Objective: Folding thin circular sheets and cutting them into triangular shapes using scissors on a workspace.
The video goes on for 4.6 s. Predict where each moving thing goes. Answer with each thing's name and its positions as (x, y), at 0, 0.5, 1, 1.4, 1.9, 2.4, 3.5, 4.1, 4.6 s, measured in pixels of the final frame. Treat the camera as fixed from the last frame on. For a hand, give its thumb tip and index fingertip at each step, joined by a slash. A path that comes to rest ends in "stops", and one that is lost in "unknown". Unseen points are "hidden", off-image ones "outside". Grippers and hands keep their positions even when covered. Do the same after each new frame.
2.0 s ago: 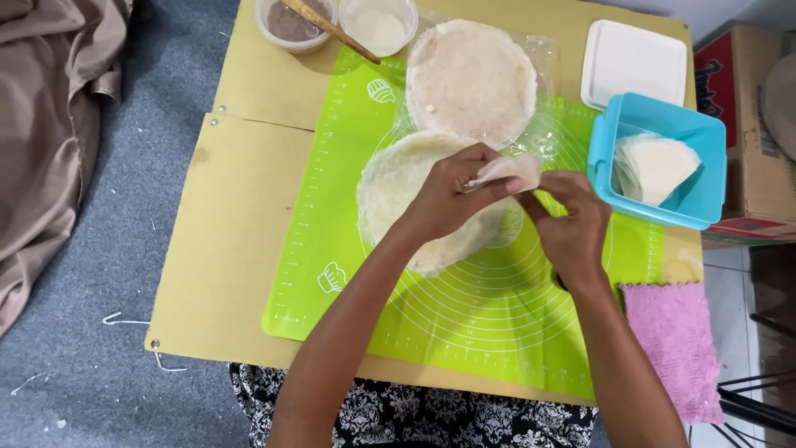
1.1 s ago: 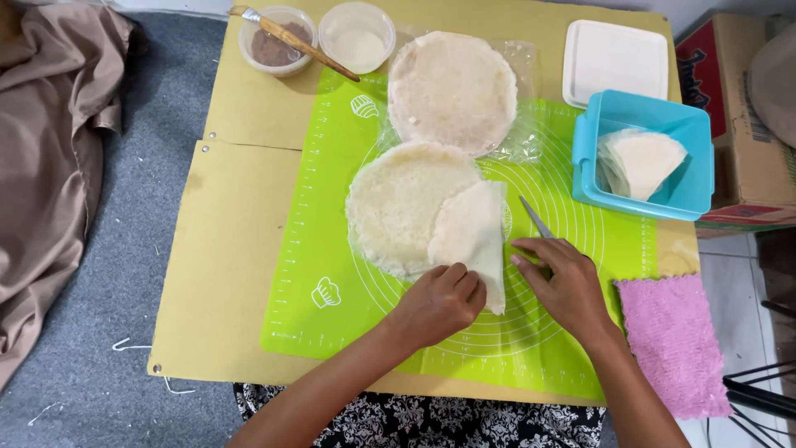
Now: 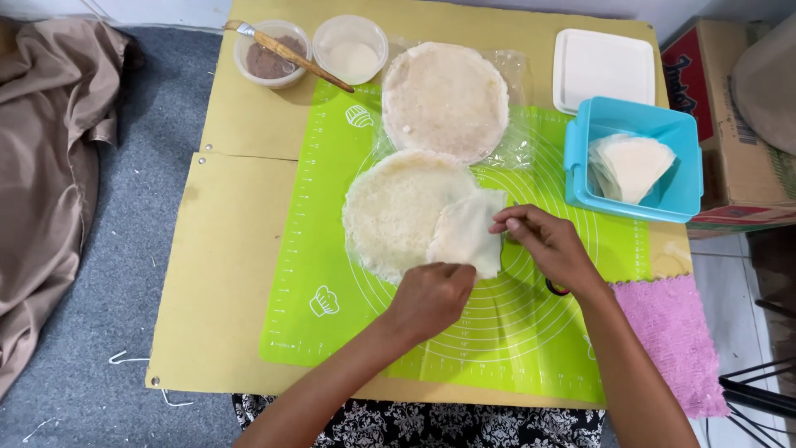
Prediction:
left hand: (467, 281)/(467, 282) (455, 246)/(451, 250) (457, 243)/(449, 247) (450, 246)/(445, 246) (446, 242)/(441, 244) (458, 242)/(446, 246) (456, 237)/(451, 238) (451, 234)/(445, 221) (447, 265)/(456, 253)
right hand: (510, 225)/(496, 217) (495, 268)/(494, 249) (493, 256)/(495, 251) (491, 252)/(495, 252) (485, 249)/(496, 249) (495, 248)/(496, 244) (497, 258)/(499, 258) (491, 258)/(498, 256) (491, 255)/(500, 257)

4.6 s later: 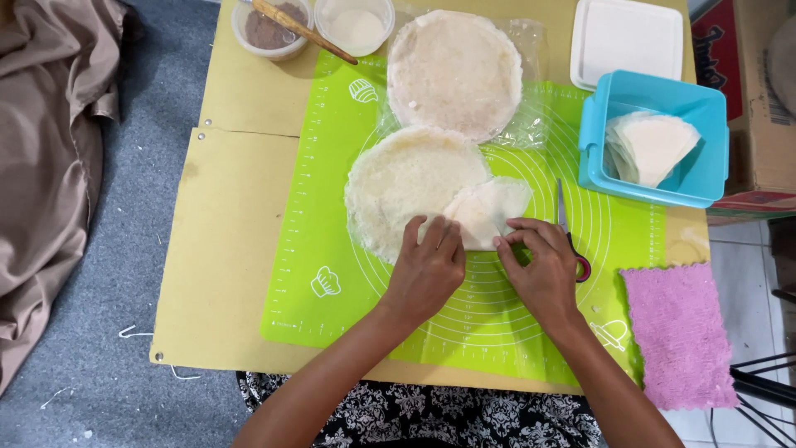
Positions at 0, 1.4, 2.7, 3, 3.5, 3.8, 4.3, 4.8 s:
thin white pastry sheet: (486, 213) (448, 199) (434, 193) (443, 198) (453, 209) stops
black and pink scissors: (566, 233) (562, 239) (497, 251) (494, 252) (496, 266) (500, 266) (492, 266) (494, 263)
left hand: (450, 248)/(460, 236) (446, 185)/(437, 165) (438, 175)/(431, 155) (452, 185)/(446, 166) (464, 202)/(462, 183) (466, 207)/(463, 189) (464, 190)/(464, 181) (467, 190)/(463, 184)
right hand: (497, 238)/(506, 241) (552, 269)/(574, 244) (543, 284)/(484, 280) (529, 291)/(473, 283) (517, 313)/(481, 298) (553, 293)/(485, 299) (533, 286)/(481, 297) (539, 286)/(481, 296)

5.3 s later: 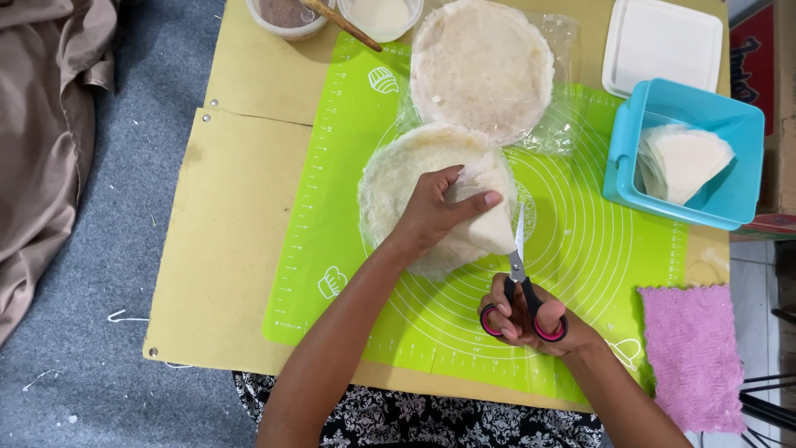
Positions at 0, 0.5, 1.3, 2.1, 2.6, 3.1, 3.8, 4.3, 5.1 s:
thin white pastry sheet: (483, 213) (484, 211) (488, 219) (480, 225) (482, 234) stops
black and pink scissors: (517, 276) (519, 273) (520, 275) (517, 270) (518, 272) (516, 271) (519, 266) (520, 258) (533, 252)
left hand: (493, 200)/(487, 191) (496, 196)/(489, 186) (493, 204)/(489, 193) (497, 211)/(495, 198) (498, 224)/(498, 212) (496, 205)/(498, 211) (493, 209)/(498, 213) (496, 215)/(499, 220) (495, 215)/(495, 221)
right hand: (566, 307)/(499, 310) (567, 306)/(503, 309) (564, 311)/(501, 310) (556, 308)/(502, 311) (568, 309)/(496, 311) (563, 307)/(492, 306) (565, 302)/(496, 306) (568, 292)/(502, 300) (556, 289)/(511, 266)

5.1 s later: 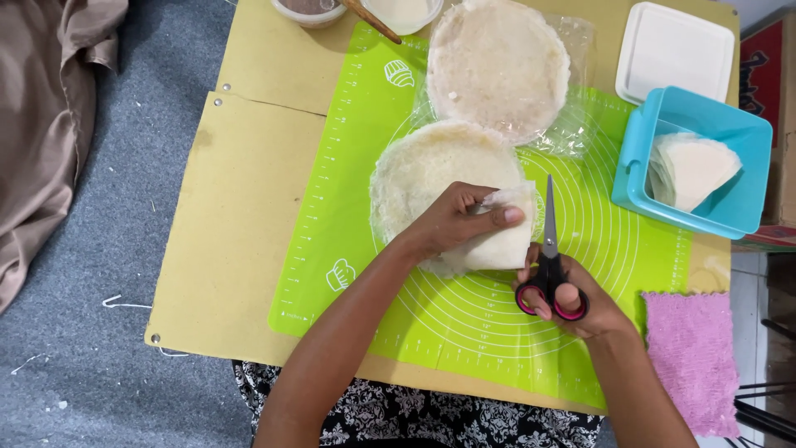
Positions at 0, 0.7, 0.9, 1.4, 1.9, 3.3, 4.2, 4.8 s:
thin white pastry sheet: (500, 235) (507, 231) (541, 192) (519, 229) (508, 230) stops
black and pink scissors: (550, 253) (621, 291) stops
left hand: (514, 214)/(513, 220) (519, 200)/(514, 210) (546, 200)/(541, 199) (496, 284)/(499, 259) (488, 246)/(495, 224) (498, 266)/(503, 245) (490, 208)/(486, 210) (499, 228)/(499, 197)
right hand: (572, 290)/(524, 266) (537, 273)/(559, 216) (552, 214)/(566, 202) (541, 265)/(525, 255) (521, 258)/(520, 224) (591, 221)/(604, 206) (535, 188)/(538, 183) (548, 234)/(553, 235)

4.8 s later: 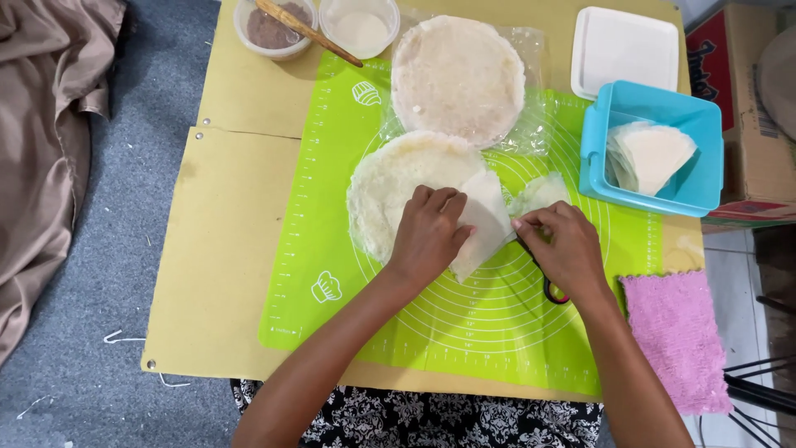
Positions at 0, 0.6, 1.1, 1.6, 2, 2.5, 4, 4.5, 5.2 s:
left hand: (470, 226)/(467, 196) (472, 235)/(472, 206) (453, 223)/(459, 205) (455, 226)/(461, 209) (463, 275)/(473, 255) (477, 249)/(473, 240) (476, 283)/(479, 252) (472, 271)/(483, 259) (465, 267)/(476, 261)
right hand: (516, 226)/(522, 227) (520, 232)/(515, 218) (517, 234)/(513, 221) (518, 233)/(512, 225) (523, 240)/(511, 233) (496, 266)/(502, 240) (513, 234)/(506, 232) (513, 235)/(505, 233) (508, 239)/(505, 236)

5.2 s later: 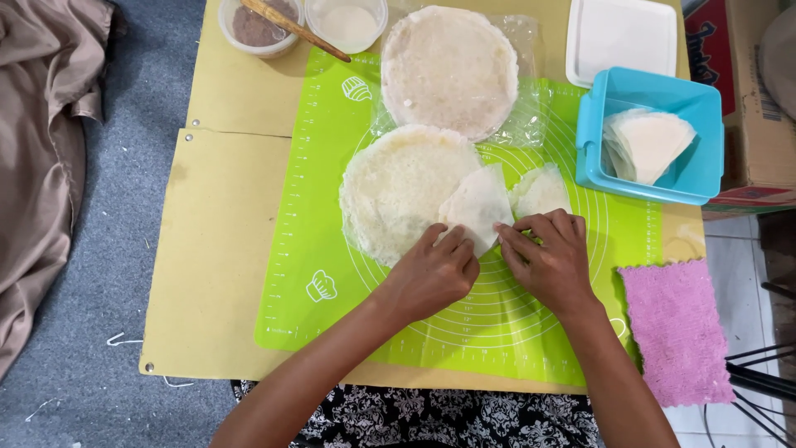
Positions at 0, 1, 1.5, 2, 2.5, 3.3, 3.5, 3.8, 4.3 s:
thin white pastry sheet: (478, 207) (472, 212) (476, 219) (481, 212) (482, 213) (471, 221) (468, 211) (458, 207) (451, 211)
left hand: (459, 263)/(469, 256) (471, 266)/(465, 262) (451, 238)/(466, 188) (463, 205)/(474, 183) (461, 203)/(474, 192) (471, 212)/(476, 198) (465, 199)/(457, 185) (457, 191)/(449, 183) (476, 226)/(463, 198)
right hand: (501, 234)/(498, 230) (499, 249)/(490, 244) (505, 233)/(504, 226) (504, 228)/(509, 221) (509, 234)/(509, 224) (485, 226)/(485, 219) (483, 207)/(481, 202) (478, 222)/(480, 216) (484, 234)/(482, 222)

